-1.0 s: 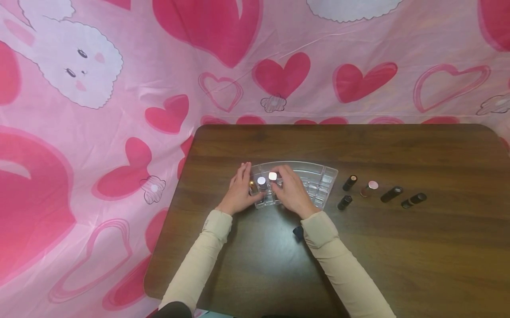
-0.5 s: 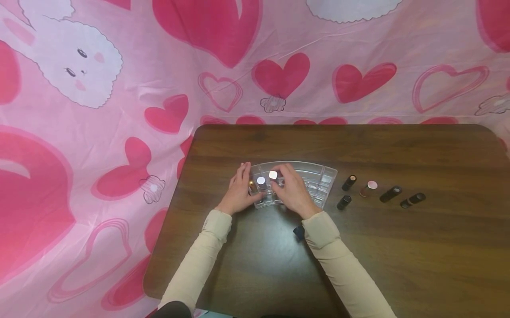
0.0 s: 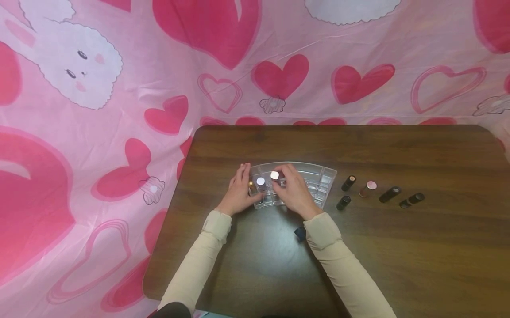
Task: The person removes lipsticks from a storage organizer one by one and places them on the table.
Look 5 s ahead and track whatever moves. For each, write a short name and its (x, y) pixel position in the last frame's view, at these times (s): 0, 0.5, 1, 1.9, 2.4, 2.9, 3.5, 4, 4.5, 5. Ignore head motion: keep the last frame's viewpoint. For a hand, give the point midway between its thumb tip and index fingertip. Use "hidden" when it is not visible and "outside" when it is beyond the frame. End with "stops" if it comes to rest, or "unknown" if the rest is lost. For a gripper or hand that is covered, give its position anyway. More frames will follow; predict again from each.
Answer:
dark red lipstick with square rose-gold top: (275, 178) (278, 177) (283, 177) (295, 178) (304, 177) (313, 176) (330, 177) (345, 177) (357, 179) (367, 183)
right hand: (273, 180) (276, 179) (281, 178) (294, 179) (302, 178) (311, 178) (329, 178) (345, 179) (358, 181) (367, 184)

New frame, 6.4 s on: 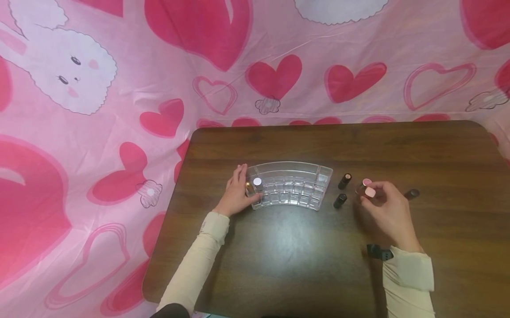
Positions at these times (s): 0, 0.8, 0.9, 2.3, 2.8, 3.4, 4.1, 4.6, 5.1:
dark red lipstick with square rose-gold top: (368, 194) (367, 202) (366, 203) (363, 205) stops
right hand: (370, 196) (368, 203) (367, 203) (366, 206) (366, 205) (365, 204) (363, 193) (324, 190) (294, 190)

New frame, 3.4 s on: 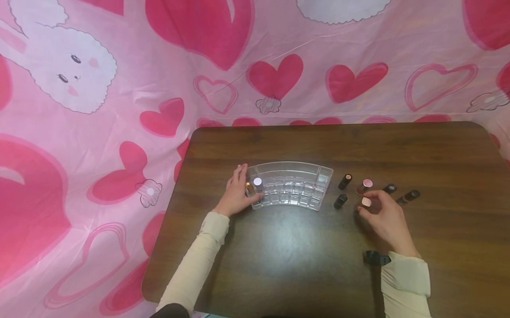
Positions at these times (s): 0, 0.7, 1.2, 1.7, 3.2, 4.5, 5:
right hand: (366, 204) (364, 193) (324, 191) (295, 190) (258, 186) stops

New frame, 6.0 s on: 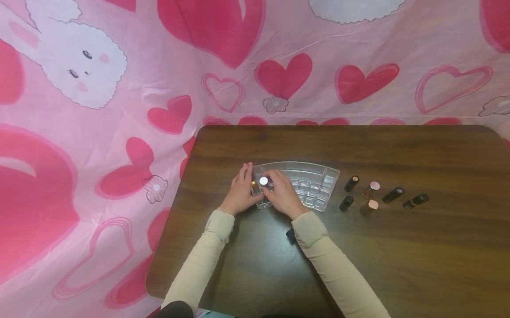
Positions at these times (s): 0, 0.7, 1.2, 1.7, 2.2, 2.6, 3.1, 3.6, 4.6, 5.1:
purple lipstick with round silver top: (265, 183) (265, 182) (265, 181) (264, 180) (265, 180) (268, 180) (272, 180) (277, 180) (284, 180) (293, 180)
right hand: (262, 184) (263, 183) (263, 181) (263, 181) (264, 182) (267, 181) (271, 182) (275, 181) (283, 181) (292, 182)

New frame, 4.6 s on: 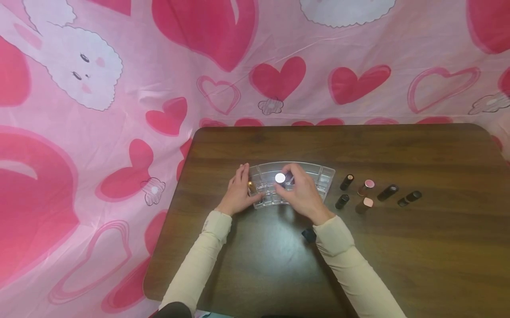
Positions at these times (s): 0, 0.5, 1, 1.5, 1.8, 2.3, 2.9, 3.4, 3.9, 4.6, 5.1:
purple lipstick with round silver top: (280, 180) (290, 180) (302, 180) (317, 179) (324, 179) (337, 180) (356, 181) (370, 182) (387, 186) (401, 192) (409, 195)
right hand: (279, 181) (288, 182) (301, 181) (316, 180) (322, 181) (337, 181) (355, 181) (368, 183) (385, 188) (400, 193) (407, 197)

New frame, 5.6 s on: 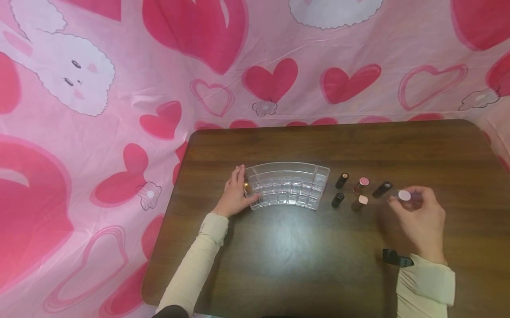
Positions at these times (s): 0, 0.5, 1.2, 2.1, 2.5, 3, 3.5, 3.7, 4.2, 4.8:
purple lipstick with round silver top: (402, 197) (397, 202) (390, 206) (385, 209) stops
right hand: (404, 199) (399, 203) (392, 207) (387, 210) (387, 210) (385, 209) (390, 203) (393, 200) (354, 189) (293, 187)

